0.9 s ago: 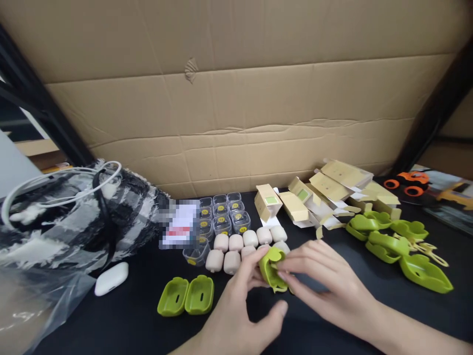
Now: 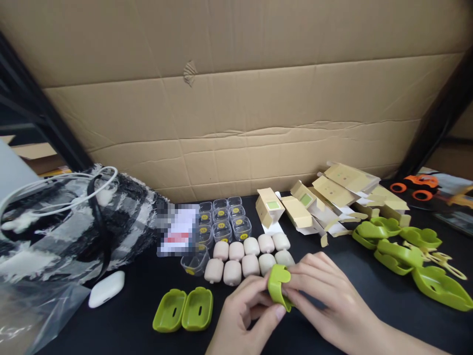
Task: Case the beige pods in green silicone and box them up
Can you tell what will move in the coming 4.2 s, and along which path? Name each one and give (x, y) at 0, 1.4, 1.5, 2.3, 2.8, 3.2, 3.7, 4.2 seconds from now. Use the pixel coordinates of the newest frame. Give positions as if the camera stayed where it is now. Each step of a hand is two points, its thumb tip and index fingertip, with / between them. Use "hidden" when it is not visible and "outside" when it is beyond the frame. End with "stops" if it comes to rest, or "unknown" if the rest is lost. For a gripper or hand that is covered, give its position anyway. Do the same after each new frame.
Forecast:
green silicone cap: (279, 286) (294, 317) (295, 320) (274, 317) (275, 318) (276, 301) (262, 307) (269, 319)
beige pod: (285, 259) (285, 259) (285, 259) (285, 259) (292, 259) (302, 250) (274, 304) (277, 310)
yellow loop strap: hidden (274, 320) (275, 318) hidden hidden (272, 294) hidden hidden
left hand: (284, 306)/(287, 291) (276, 332)/(259, 318) (282, 324)/(260, 314) (284, 301)/(282, 300) (285, 302)/(284, 305) (265, 283)/(278, 278) (262, 285)/(278, 282) (266, 294)/(280, 297)

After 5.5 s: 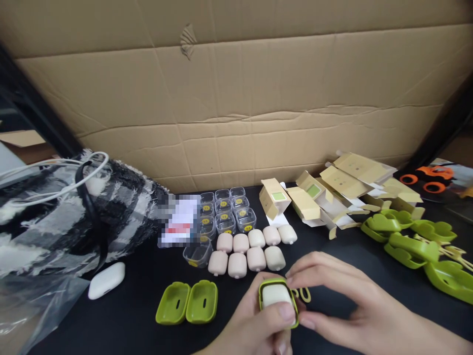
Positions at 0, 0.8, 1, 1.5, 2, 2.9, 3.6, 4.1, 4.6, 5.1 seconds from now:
green silicone cap: (278, 301) (297, 320) (322, 289) (269, 205) (204, 187) (204, 192) (206, 196) (206, 198) (211, 196) (211, 196)
beige pod: (277, 299) (297, 323) (322, 290) (265, 215) hidden hidden hidden hidden hidden hidden
yellow loop strap: hidden hidden hidden (284, 201) (203, 180) (202, 186) (204, 192) (206, 192) stops
yellow loop strap: (294, 294) (294, 294) (294, 294) (294, 294) (294, 294) (294, 294) (294, 294) (294, 294) (294, 294) (284, 292)
left hand: (291, 308)/(288, 295) (316, 348)/(291, 299) outside/(283, 288) (204, 207)/(209, 198) (205, 196)/(209, 189) unknown
right hand: (303, 314)/(290, 293) (303, 354)/(289, 304) (311, 311)/(312, 271) (269, 219)/(265, 194) (197, 185)/(196, 180) (196, 192)/(195, 186) (200, 198)/(198, 192) (201, 197)/(200, 193) (241, 212)/(236, 212) (289, 304)/(284, 298)

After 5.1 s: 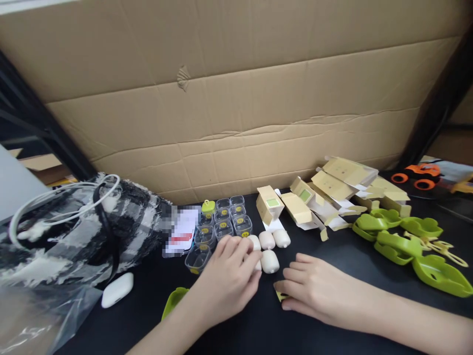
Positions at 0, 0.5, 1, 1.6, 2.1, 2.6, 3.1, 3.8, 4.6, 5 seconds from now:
green silicone cap: (207, 307) (207, 307) (223, 315) (276, 282) (277, 286) (280, 287) (290, 298) (292, 320) (289, 320) (281, 321)
yellow loop strap: (281, 294) (297, 272) (287, 270) (286, 254) (282, 283) hidden hidden (270, 305) (280, 315) (281, 311)
left hand: (255, 270)/(260, 266) (231, 295)/(231, 277) (212, 334)/(226, 340) (282, 301)/(277, 257) (285, 304)/(274, 269) (279, 293)/(279, 271) (284, 295)/(281, 298) (295, 302)/(260, 306) (286, 318)/(284, 288) (286, 305)/(286, 305)
right hand: (285, 305)/(281, 300) (303, 282)/(302, 273) (291, 285)/(291, 270) (290, 263)/(287, 256) (293, 296)/(282, 292) (288, 291)/(287, 302) (288, 295)/(285, 303) (295, 346)/(280, 295) (308, 338)/(265, 286) (279, 278)/(267, 262)

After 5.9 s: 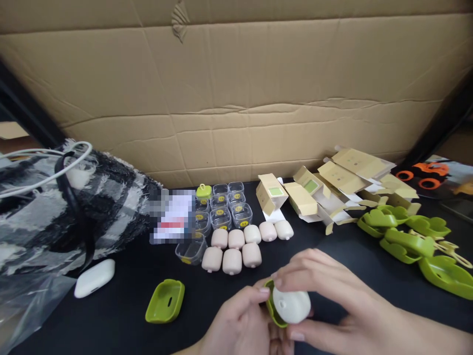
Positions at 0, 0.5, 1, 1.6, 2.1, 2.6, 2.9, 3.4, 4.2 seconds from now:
green silicone cap: (275, 306) (276, 318) (281, 330) (278, 302) (279, 304) (274, 203) (225, 174) (220, 179) (219, 187)
beige pod: (291, 303) (288, 310) (293, 320) (278, 300) (279, 304) (268, 213) hidden hidden hidden
yellow loop strap: hidden hidden hidden hidden hidden (291, 202) (232, 170) (219, 176) hidden
left hand: (273, 290)/(295, 300) (272, 300)/(273, 308) (278, 318)/(284, 308) (278, 304)/(288, 291) (287, 315)/(292, 287) (232, 205)/(238, 204) (223, 174)/(222, 166) (221, 184)/(223, 179) unknown
right hand: (292, 338)/(279, 301) (287, 330)/(261, 302) (288, 332)/(277, 323) (298, 335)/(271, 279) (303, 342)/(285, 290) (272, 216)/(266, 191) (222, 172)/(218, 167) (212, 181)/(209, 176) (211, 189)/(209, 184)

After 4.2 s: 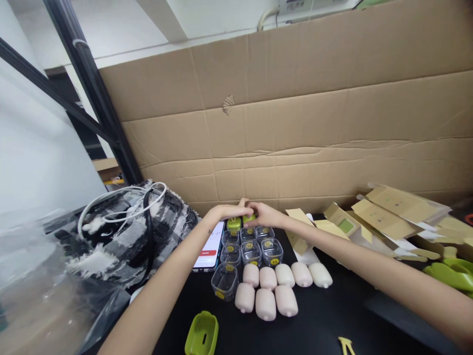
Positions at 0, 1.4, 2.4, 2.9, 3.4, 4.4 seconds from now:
green silicone cap: (202, 334) (202, 334) (333, 327) (339, 340) (342, 351) outside
yellow loop strap: (347, 346) (353, 353) (342, 325) (344, 340) (338, 350) outside
right hand: (242, 219)/(240, 214) outside (348, 337)/(337, 325) (350, 341)/(340, 332) (354, 352)/(340, 350) outside

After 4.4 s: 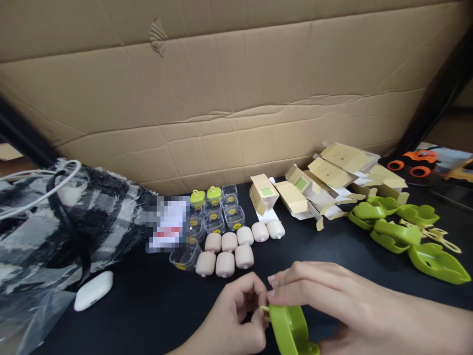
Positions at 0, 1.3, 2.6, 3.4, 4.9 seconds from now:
green silicone cap: (291, 330) (269, 293) (261, 316) (266, 342) (267, 338)
beige pod: (276, 229) (276, 229) (271, 306) (281, 333) (282, 329)
yellow loop strap: (265, 311) (265, 287) hidden hidden hidden
left hand: (291, 318)/(261, 312) (260, 292)/(269, 282) (255, 298)/(271, 317) (260, 322)/(264, 314) (262, 318)/(275, 322)
right hand: (301, 348)/(271, 305) (276, 244)/(274, 230) (279, 328)/(253, 296) (271, 339)/(261, 329) (283, 350)/(265, 332)

